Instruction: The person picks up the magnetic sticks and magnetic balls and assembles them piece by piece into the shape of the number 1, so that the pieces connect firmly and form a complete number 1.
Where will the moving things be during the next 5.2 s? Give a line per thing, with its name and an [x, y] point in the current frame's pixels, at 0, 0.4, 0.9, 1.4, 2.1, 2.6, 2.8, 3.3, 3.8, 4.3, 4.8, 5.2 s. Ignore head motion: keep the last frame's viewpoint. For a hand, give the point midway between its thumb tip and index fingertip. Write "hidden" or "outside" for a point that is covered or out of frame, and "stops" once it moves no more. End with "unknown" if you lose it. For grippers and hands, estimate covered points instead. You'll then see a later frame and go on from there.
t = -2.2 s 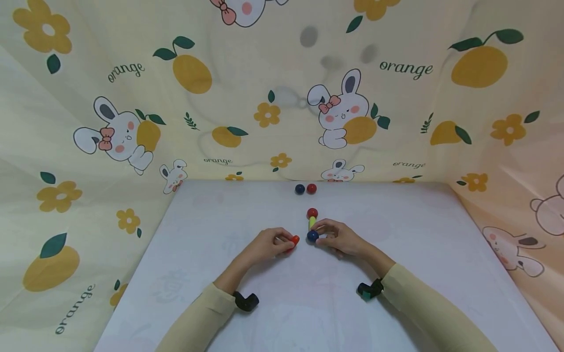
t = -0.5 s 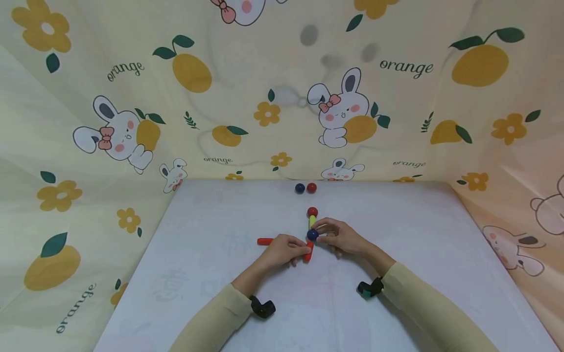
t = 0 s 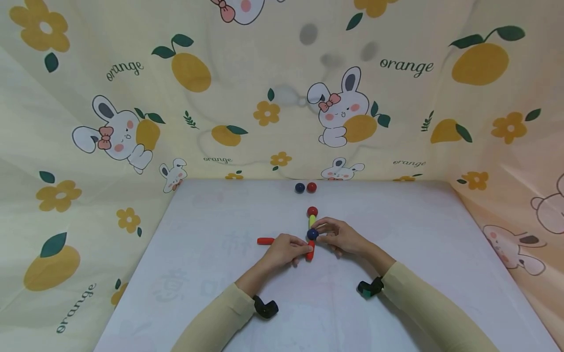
left hand: [315, 249] [316, 249] [317, 248] [316, 247] [312, 243] [305, 222] [302, 215] [300, 205] [299, 197] [300, 192] [301, 189] [304, 189]

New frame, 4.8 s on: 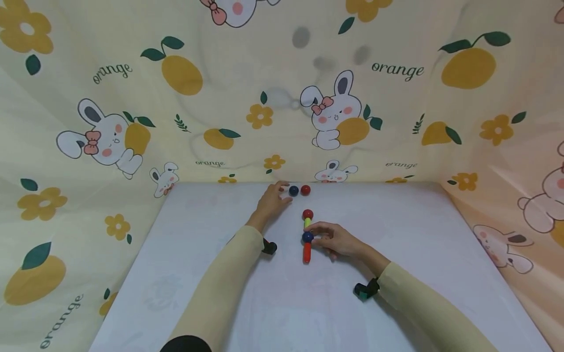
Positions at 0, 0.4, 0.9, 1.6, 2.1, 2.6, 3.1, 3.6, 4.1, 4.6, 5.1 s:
blue magnetic ball: [293, 191] [293, 191] [293, 191] [292, 194] [290, 195] [292, 200] [294, 209] [296, 220] [296, 232] [296, 241] [293, 252]
left hand: [295, 192] [298, 191] [300, 192] [297, 195] [295, 195] [298, 200] [300, 209] [303, 220] [302, 232] [302, 242] [300, 253]

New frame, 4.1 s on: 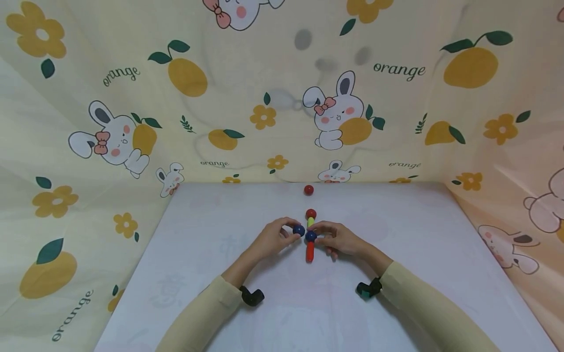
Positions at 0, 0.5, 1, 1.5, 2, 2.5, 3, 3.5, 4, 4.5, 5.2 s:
blue magnetic ball: [299, 231] [298, 240] [295, 250] [297, 259] [302, 264] [305, 265] [307, 265] [308, 264] stops
left hand: [305, 231] [305, 241] [303, 252] [303, 260] [307, 265] [310, 266] [313, 266] [314, 266] [314, 263] stops

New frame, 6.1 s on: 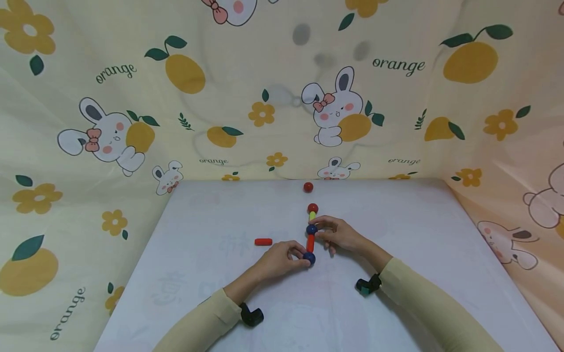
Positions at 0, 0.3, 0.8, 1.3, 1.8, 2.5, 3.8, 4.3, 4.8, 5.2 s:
red magnetic stick: [264, 242] [264, 242] [264, 242] [264, 242] [264, 242] [263, 241] [265, 242] [273, 245] [282, 250] [288, 255]
left hand: [315, 260] [314, 260] [313, 259] [297, 248] [283, 240] [273, 242] [273, 244] [281, 248] [290, 254] [296, 260]

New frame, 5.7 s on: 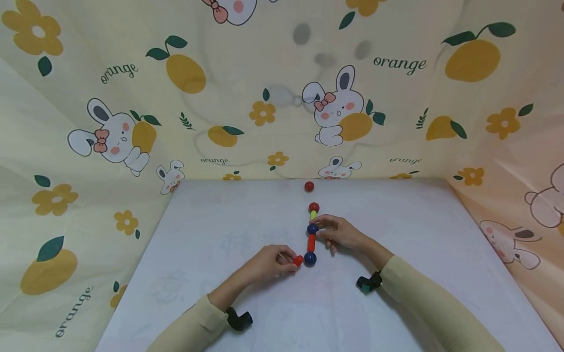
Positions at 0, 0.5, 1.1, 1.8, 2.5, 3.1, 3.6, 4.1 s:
red magnetic stick: [296, 263] [300, 271] [304, 276] [307, 276] stops
left hand: [303, 266] [306, 272] [309, 275] [312, 276] stops

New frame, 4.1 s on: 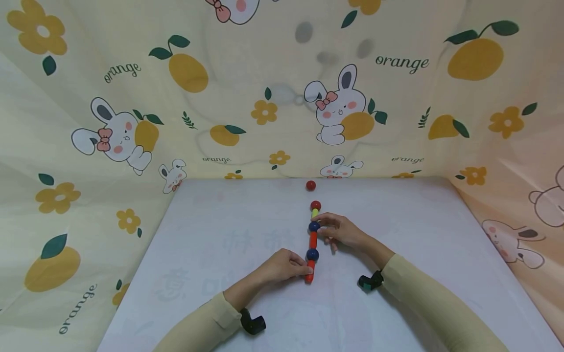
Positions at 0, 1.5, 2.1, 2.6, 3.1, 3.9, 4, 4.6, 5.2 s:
red magnetic ball: [310, 186] [310, 186] [310, 186] [310, 186] [310, 186] [310, 186] [310, 186] [312, 182] [321, 179]
right hand: [320, 226] [324, 217] [327, 198] [325, 187] [321, 185] [316, 184] [316, 185] [318, 182] [327, 178]

